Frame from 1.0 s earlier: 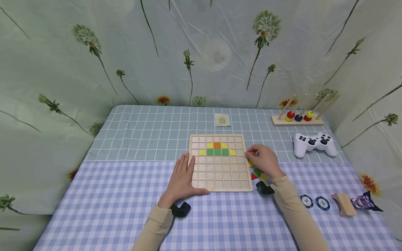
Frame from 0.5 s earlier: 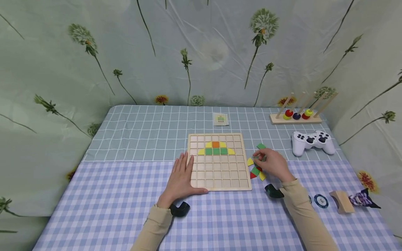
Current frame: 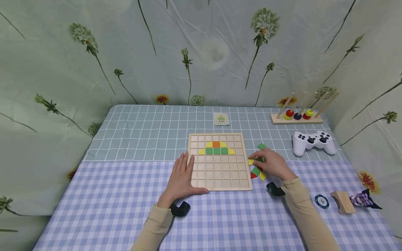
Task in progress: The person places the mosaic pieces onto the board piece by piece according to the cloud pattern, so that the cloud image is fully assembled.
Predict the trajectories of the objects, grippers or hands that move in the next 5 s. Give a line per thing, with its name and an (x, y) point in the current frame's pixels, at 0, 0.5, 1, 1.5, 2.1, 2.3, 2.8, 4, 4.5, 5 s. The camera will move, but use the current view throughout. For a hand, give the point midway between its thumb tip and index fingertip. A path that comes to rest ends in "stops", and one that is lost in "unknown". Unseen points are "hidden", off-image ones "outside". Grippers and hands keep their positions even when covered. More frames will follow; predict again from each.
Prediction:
yellow quarter-circle tile: (251, 162) (253, 157) (251, 155) (240, 152) (205, 156) (200, 156) stops
green square tile: (261, 146) (261, 146) (261, 146) (261, 146) (261, 146) (261, 146) (261, 146) (263, 145) (260, 146) (244, 148)
right hand: (251, 162) (254, 160) (250, 157) (238, 154) (204, 156) (200, 157) (200, 158) (259, 145) (260, 148) (243, 150)

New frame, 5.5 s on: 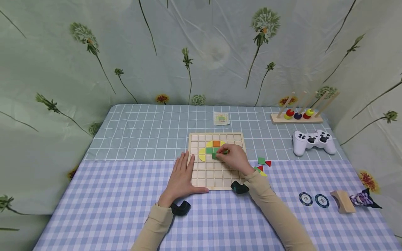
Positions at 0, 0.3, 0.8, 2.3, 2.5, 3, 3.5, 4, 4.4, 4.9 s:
green square tile: (261, 160) (261, 160) (261, 160) (262, 160) (261, 160) (253, 156) (224, 155) (217, 157) stops
right hand: (215, 156) (209, 157) (209, 157) (261, 161) (260, 161) (252, 158) (222, 155) (215, 156) (216, 158) (238, 160)

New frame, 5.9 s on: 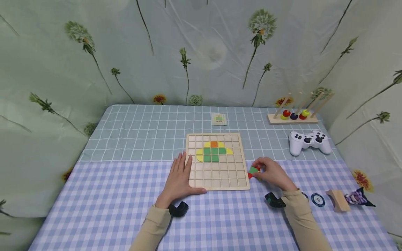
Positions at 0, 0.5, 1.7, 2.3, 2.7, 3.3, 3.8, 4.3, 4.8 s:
green square tile: (253, 169) (251, 163) (223, 158) stops
yellow quarter-circle tile: (260, 176) (260, 176) (260, 176) (260, 176) (260, 176) (260, 175) (257, 173) (242, 161) (230, 158)
right hand: (252, 172) (249, 164) (221, 159) (233, 158) (258, 164) (259, 178) (256, 174) (242, 162) (229, 158)

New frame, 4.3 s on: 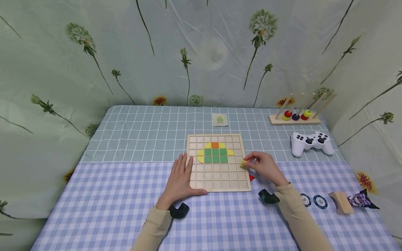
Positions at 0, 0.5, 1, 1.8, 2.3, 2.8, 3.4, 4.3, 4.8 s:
yellow quarter-circle tile: (243, 162) (231, 159) stops
red triangle tile: (267, 164) (267, 164) (267, 164) (267, 164) (267, 164) (267, 164) (265, 165) (212, 164) (208, 169)
right hand: (243, 164) (230, 159) (229, 159) (259, 161) (262, 167) (266, 167) (263, 167) (209, 167) (206, 168)

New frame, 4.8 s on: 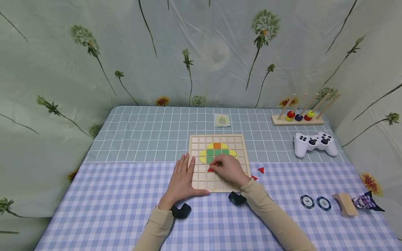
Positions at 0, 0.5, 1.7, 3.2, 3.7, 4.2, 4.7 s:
red triangle tile: (261, 170) (261, 170) (261, 172) (236, 163) (220, 166) (218, 169) (219, 169)
right hand: (208, 169) (216, 169) (253, 175) (234, 167) (217, 168) (216, 169) (229, 167)

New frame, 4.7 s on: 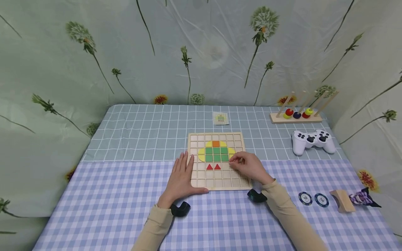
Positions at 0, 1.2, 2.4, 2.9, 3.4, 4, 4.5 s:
red triangle tile: hidden (252, 174) (253, 175) (254, 176) (253, 171) (256, 170) (246, 166)
right hand: (228, 165) (251, 176) (251, 177) (252, 178) (251, 173) (253, 173) (244, 170)

